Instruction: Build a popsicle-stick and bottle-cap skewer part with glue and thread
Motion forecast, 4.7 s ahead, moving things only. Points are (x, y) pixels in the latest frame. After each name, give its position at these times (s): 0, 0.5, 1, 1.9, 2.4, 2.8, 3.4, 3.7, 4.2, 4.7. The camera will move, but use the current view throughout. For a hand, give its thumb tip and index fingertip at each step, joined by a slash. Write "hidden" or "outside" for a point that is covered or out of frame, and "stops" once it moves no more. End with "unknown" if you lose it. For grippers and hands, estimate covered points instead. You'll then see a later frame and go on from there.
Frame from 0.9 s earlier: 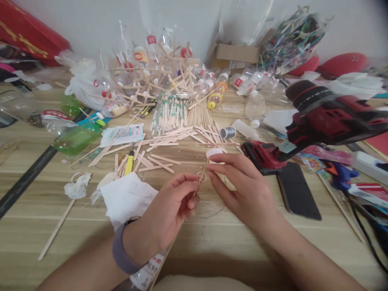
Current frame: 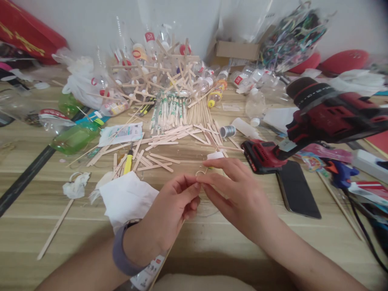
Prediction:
wooden skewer with white bottle cap and popsicle stick: (201, 182) (201, 182) (201, 182) (202, 189) (202, 189) (202, 188) (202, 192) stops
left hand: (210, 184)/(204, 186) (208, 181)/(203, 187) (210, 182)/(202, 190) (209, 187)/(204, 195) (205, 189)/(202, 193) (204, 187)/(204, 191) (209, 188)/(203, 197) (208, 190)/(204, 199) (205, 191)/(207, 193) (208, 189)/(205, 195)
right hand: (208, 181)/(196, 179) (208, 180)/(203, 181) (210, 179)/(204, 180) (215, 180)/(201, 183) (212, 181)/(199, 184) (210, 184)/(202, 182) (210, 187)/(202, 180) (212, 187)/(205, 183) stops

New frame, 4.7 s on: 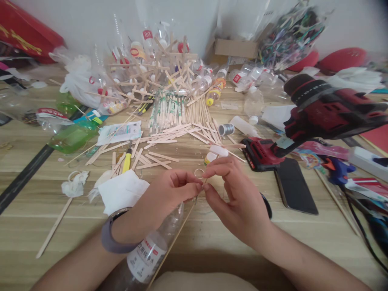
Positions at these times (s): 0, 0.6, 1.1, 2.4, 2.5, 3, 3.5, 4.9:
left hand: (205, 186)/(202, 192) (201, 188)/(201, 192) (205, 186)/(200, 193) (199, 190)/(198, 192) (199, 190)/(197, 193) (201, 190)/(199, 193) (200, 188)/(199, 194) (203, 187)/(199, 192)

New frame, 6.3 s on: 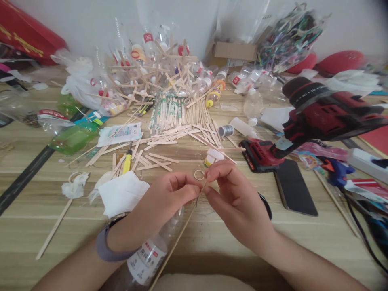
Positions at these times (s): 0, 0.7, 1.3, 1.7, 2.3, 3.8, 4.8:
wooden skewer with white bottle cap and popsicle stick: (199, 195) (203, 194) (207, 187) stops
thin thread: (209, 213) (211, 211) (211, 206) stops
left hand: (200, 189)/(203, 197) (199, 191)/(205, 194) (198, 192)/(202, 195) (198, 191)/(201, 193) (201, 189)/(202, 192) (210, 196)/(210, 189) (210, 194)/(208, 185)
right hand: (208, 187)/(207, 183) (210, 184)/(215, 182) (211, 183)/(218, 182) (210, 183)/(218, 182) (208, 181)/(221, 181) (212, 174)/(223, 172) (208, 177)/(220, 171)

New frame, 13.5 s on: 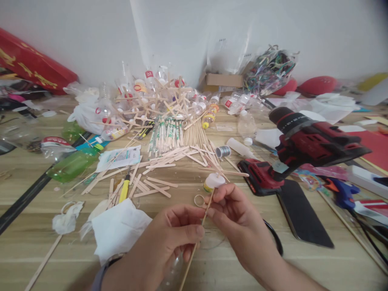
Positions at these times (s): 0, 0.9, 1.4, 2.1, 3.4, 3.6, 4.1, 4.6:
wooden skewer with white bottle cap and popsicle stick: (203, 221) (200, 217) (193, 214) (196, 216) (208, 210) (207, 212) (180, 217) (180, 226)
thin thread: (215, 246) (216, 246) (217, 247) (223, 254) (223, 251) stops
left hand: (215, 229)/(210, 220) (211, 224)/(205, 214) (205, 214)/(198, 203) (209, 220)/(202, 207) (183, 190)/(184, 193) (168, 197)/(164, 206) (142, 215)/(128, 242) (159, 232)/(156, 247)
right hand: (206, 207)/(218, 202) (208, 202)/(216, 200) (219, 192)/(219, 201) (203, 194)/(199, 194) (218, 176)/(212, 180) (219, 176)/(214, 179) (219, 179)/(215, 178) (219, 177)/(218, 179)

